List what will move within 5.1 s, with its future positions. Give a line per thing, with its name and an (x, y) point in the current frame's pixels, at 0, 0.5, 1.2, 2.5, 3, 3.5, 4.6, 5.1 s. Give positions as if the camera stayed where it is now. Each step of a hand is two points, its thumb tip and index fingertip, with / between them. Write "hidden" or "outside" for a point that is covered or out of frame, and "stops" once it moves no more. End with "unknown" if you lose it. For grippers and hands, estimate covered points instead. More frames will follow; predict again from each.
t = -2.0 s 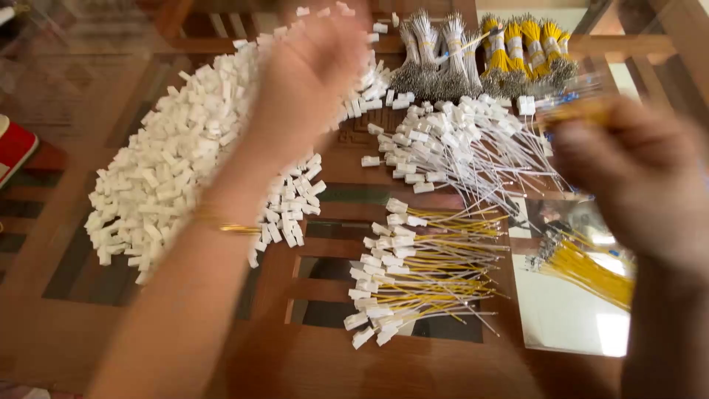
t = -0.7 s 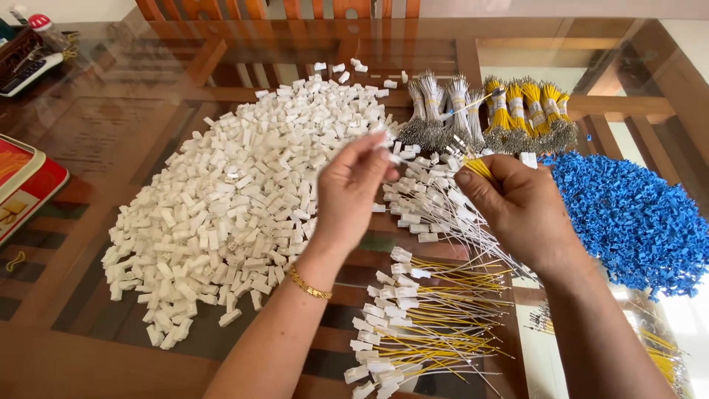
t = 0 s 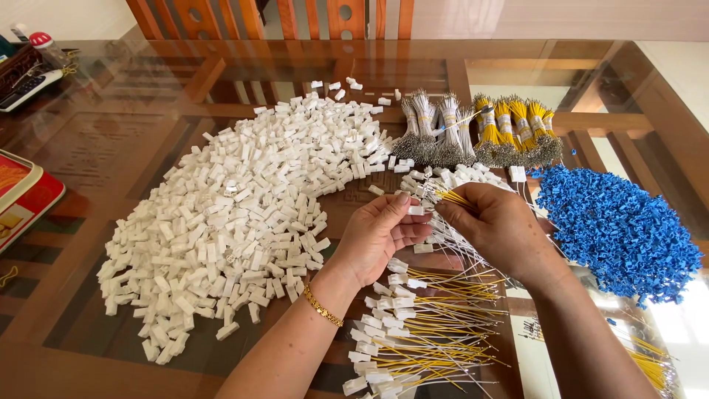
bunch of yellow wires: (450, 196) (446, 192) (435, 201) (469, 180) (441, 195) (440, 201) (426, 206) (423, 205)
left hand: (403, 195)/(414, 203) (410, 198)/(413, 203) (410, 196)/(412, 200) (397, 205)/(402, 197) (404, 209)/(404, 196) (398, 205)/(402, 196) (405, 207)/(408, 202) (408, 210)/(410, 204)
right hand: (444, 213)/(447, 216) (441, 213)/(443, 222) (431, 217)/(431, 213) (461, 197)/(459, 199) (431, 222)/(435, 210) (435, 218)/(441, 210) (431, 222)/(431, 212) (427, 220)/(429, 208)

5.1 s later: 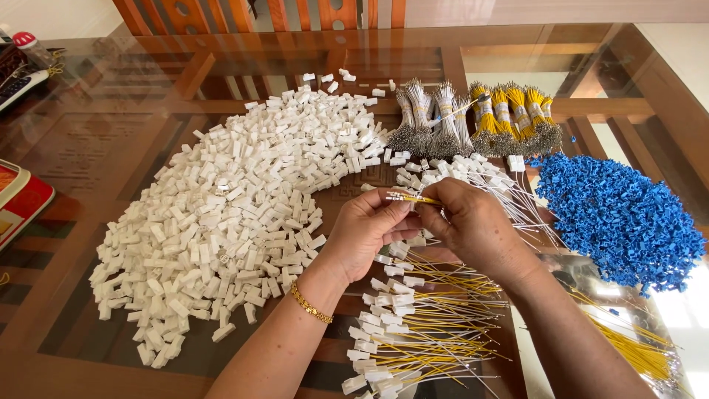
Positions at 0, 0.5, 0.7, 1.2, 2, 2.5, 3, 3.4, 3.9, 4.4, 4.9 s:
bunch of yellow wires: (419, 199) (454, 206) (447, 217) (454, 202) (456, 186) (467, 183) (460, 189) (458, 187) (452, 193) (439, 196) (462, 173)
white connector with wire: (407, 205) (401, 194) (404, 193) (404, 261) hidden hidden hidden hidden hidden hidden hidden
white connector with wire: hidden hidden hidden hidden hidden (385, 161) (418, 202) stops
left hand: (403, 205)/(405, 199) (401, 190)/(402, 180) (400, 191)/(401, 183) (397, 256)/(400, 250) (381, 208)/(384, 203) (382, 177)/(390, 168) (413, 201)/(419, 193) (410, 198)/(417, 191) (411, 203)/(418, 196) (413, 205)/(418, 199) (410, 200)/(415, 192)
right hand: (423, 215)/(425, 203) (447, 225)/(453, 215) (430, 245)/(443, 222) (440, 224)/(450, 209) (449, 194)/(452, 200) (440, 199)/(441, 198) (448, 203)/(447, 206) (444, 202)/(443, 208) (433, 212)/(438, 218) (434, 213)/(436, 217) (455, 186)/(449, 188)

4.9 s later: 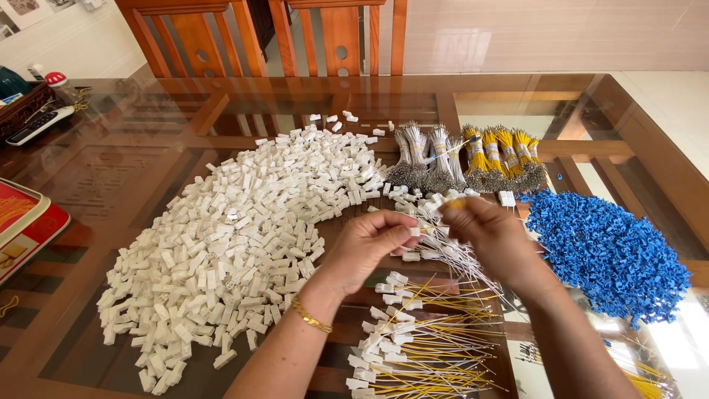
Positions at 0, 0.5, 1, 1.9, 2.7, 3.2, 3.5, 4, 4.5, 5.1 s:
bunch of yellow wires: (454, 204) (473, 203) (477, 191) (477, 189) (497, 192) (505, 180) (508, 180) (486, 194) (448, 220) (443, 223)
white connector with wire: (413, 232) (385, 221) (397, 322) hidden hidden hidden hidden hidden hidden hidden
white connector with wire: hidden hidden hidden hidden hidden hidden hidden (437, 187) (423, 228) (421, 237)
left hand: (406, 228)/(411, 221) (379, 228)/(384, 215) (395, 336)/(399, 322) (386, 304)/(392, 293) (394, 219)/(405, 218) (455, 206)/(466, 210) (459, 202)/(463, 217) (434, 199)/(439, 183) (421, 230)/(423, 227) (416, 235)/(419, 231)
right hand: (447, 215)/(442, 217) (473, 214)/(468, 216) (474, 202)/(474, 213) (474, 201)/(473, 212) (476, 201)/(471, 201) (496, 187)/(488, 186) (496, 190)/(490, 189) (478, 204)/(476, 210) (437, 236)/(436, 237) (432, 242)/(434, 243)

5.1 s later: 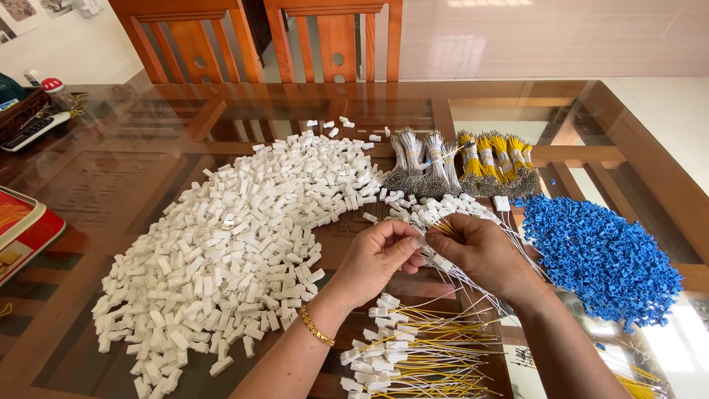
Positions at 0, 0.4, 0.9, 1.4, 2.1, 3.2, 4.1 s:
bunch of yellow wires: (442, 227) (452, 224) (451, 224) (444, 228) (515, 181) (532, 177) (503, 192)
white connector with wire: (421, 242) (412, 236) (415, 237) (414, 238) (420, 267) hidden hidden
white connector with wire: hidden hidden hidden hidden hidden (467, 224) (441, 167)
left hand: (416, 239)/(418, 235) (403, 230)/(416, 227) (404, 229)/(417, 228) (402, 230)/(412, 228) (411, 259)/(421, 252) (460, 227)/(465, 224) (442, 178)/(442, 164)
right hand: (431, 246)/(433, 247) (444, 246)/(445, 246) (441, 244)/(441, 243) (434, 244)/(438, 248) (504, 189)/(487, 191) (517, 182)/(508, 186) (477, 207)/(476, 206)

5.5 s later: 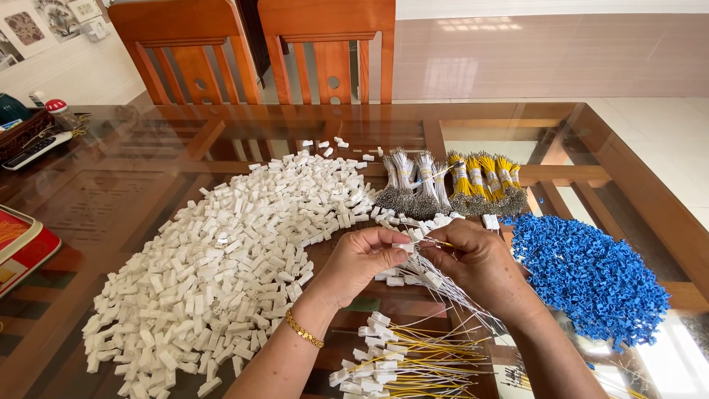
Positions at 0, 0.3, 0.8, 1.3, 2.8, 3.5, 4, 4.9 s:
bunch of yellow wires: (440, 243) (441, 238) (432, 247) (447, 237) (425, 257) (436, 257) stops
white connector with wire: (405, 246) (402, 245) (409, 248) hidden (414, 263) (409, 262) (404, 262) (402, 260)
left hand: (408, 254)/(409, 239) (405, 249)/(406, 236) (410, 253)/(410, 242) (371, 222)/(390, 207) (409, 262)/(414, 257) (405, 264)/(407, 250) (396, 256)/(404, 250) (392, 255)/(402, 246)
right hand: (428, 256)/(424, 248) (428, 255)/(426, 252) (423, 256)/(425, 251) (445, 250)/(440, 250) (423, 274)/(427, 268) (430, 272)/(428, 267) stops

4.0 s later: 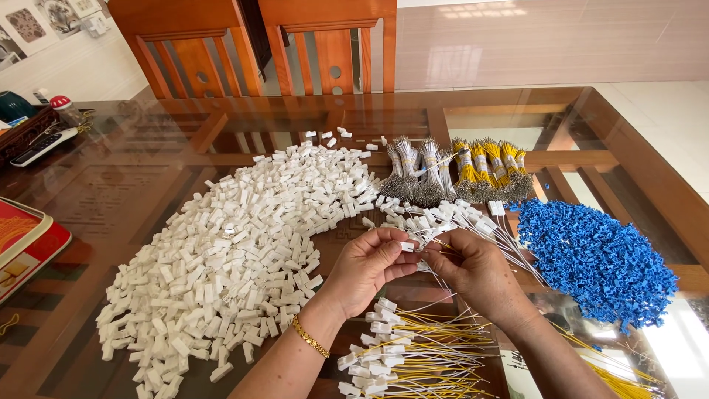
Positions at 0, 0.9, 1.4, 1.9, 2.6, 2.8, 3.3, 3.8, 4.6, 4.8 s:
bunch of yellow wires: (442, 244) (441, 243) (439, 246) (433, 250) (509, 195) (474, 213) (484, 200) (482, 211) (421, 250) (434, 248)
left hand: (399, 241)/(406, 234) (394, 239)/(404, 231) (399, 244)/(407, 236) (404, 248)/(408, 241) (400, 297)/(400, 289) (377, 270)/(375, 249) (390, 230)/(395, 226) (446, 217)/(440, 220) (416, 260)/(419, 257) (413, 258)/(418, 257)
right hand: (429, 263)/(431, 255) (430, 257)/(435, 253) (428, 260)/(429, 258) (424, 261)/(429, 256) (503, 203)/(494, 197) (474, 220)/(477, 221) (483, 212)/(475, 206) (483, 222)/(478, 220) (432, 262)/(428, 264) (433, 258)/(430, 251)

